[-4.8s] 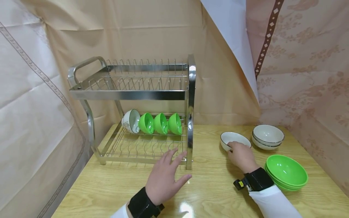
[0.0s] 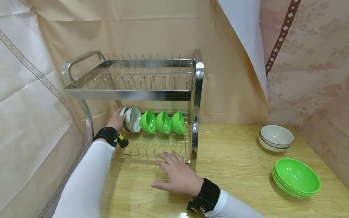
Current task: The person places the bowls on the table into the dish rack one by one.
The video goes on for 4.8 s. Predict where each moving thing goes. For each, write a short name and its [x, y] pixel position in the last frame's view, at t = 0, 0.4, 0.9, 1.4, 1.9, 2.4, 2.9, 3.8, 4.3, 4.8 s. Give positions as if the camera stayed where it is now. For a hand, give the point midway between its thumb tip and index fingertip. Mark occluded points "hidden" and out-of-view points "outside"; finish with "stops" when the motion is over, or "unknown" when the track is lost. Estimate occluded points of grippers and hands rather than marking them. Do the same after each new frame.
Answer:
green plastic bowl: [297, 176] [297, 176] [297, 176] [297, 176] [297, 176] [297, 176] [297, 176] [305, 173] [287, 159] [214, 176]
left hand: [124, 110] [124, 111] [121, 116] [140, 138] [191, 182] [198, 185] [195, 181] [192, 177] [186, 166] [184, 163]
right hand: [154, 172] [154, 173] [155, 174] [177, 183] [222, 185] [230, 179] [269, 162] [281, 175] [270, 170] [208, 200]

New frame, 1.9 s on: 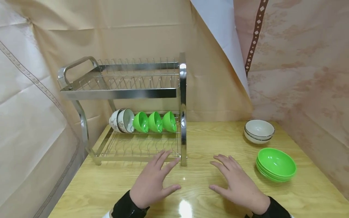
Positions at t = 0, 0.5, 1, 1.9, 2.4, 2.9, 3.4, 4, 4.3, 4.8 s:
green plastic bowl: [276, 162] [276, 162] [276, 162] [280, 159] [263, 146] [199, 164] [177, 170] [174, 167] [166, 160] [159, 147]
left hand: [180, 172] [186, 174] [184, 170] [181, 167] [175, 158] [173, 155] [173, 157] [165, 156] [157, 150] [159, 141]
right hand: [209, 174] [215, 167] [250, 152] [261, 162] [249, 157] [195, 185] [180, 194] [179, 189] [184, 184] [190, 185]

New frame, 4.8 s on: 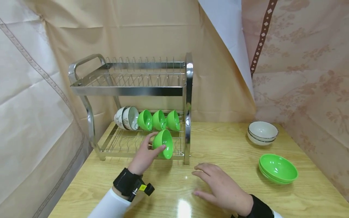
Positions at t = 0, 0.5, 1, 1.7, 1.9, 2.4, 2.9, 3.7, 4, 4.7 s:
green plastic bowl: [164, 144] [169, 138] [172, 138] stops
green plastic bowl: [279, 168] [279, 168] [279, 168] [279, 168] [279, 168] [279, 168] [271, 171] [271, 164] [267, 147] [210, 169]
left hand: [163, 139] [172, 134] [173, 134] [173, 132] [180, 135] [196, 151] [200, 155] [197, 151] [195, 147] [200, 154]
right hand: [193, 182] [193, 184] [191, 186] [193, 184] [198, 177] [242, 150] [259, 164] [267, 161] [259, 156] [208, 192]

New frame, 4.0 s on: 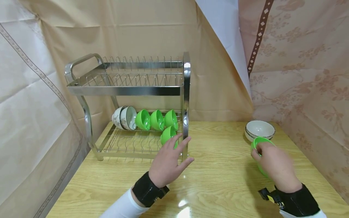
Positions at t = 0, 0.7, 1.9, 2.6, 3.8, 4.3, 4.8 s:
green plastic bowl: [262, 147] [204, 169] [201, 165] [155, 130] [154, 137] stops
left hand: [193, 147] [197, 154] [192, 149] [153, 123] [155, 132] [152, 132] [158, 130]
right hand: [256, 155] [205, 192] [201, 188] [176, 185] [162, 190] [162, 189] [168, 183]

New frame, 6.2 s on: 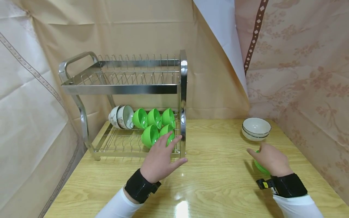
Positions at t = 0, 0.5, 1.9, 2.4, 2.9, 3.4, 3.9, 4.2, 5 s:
green plastic bowl: [264, 166] [273, 159] [199, 159] [198, 158] [161, 133] [127, 124] [129, 131] [132, 133] [134, 135]
right hand: [252, 153] [254, 160] [203, 179] [202, 177] [194, 175] [170, 181] [153, 189] [155, 187] [155, 187]

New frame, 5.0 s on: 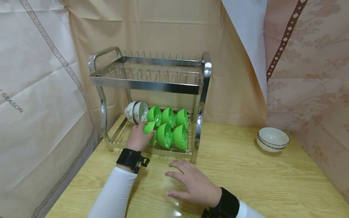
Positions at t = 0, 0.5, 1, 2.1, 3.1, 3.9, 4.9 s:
white ceramic bowl with dark rim: [273, 137] [273, 137] [273, 137] [273, 137] [273, 137] [276, 135] [277, 130]
left hand: [152, 126] [147, 127] [146, 126] [210, 163] [210, 161] [209, 161] [209, 158]
right hand: [167, 184] [167, 185] [168, 184] [221, 168] [251, 145] [269, 144] [275, 137]

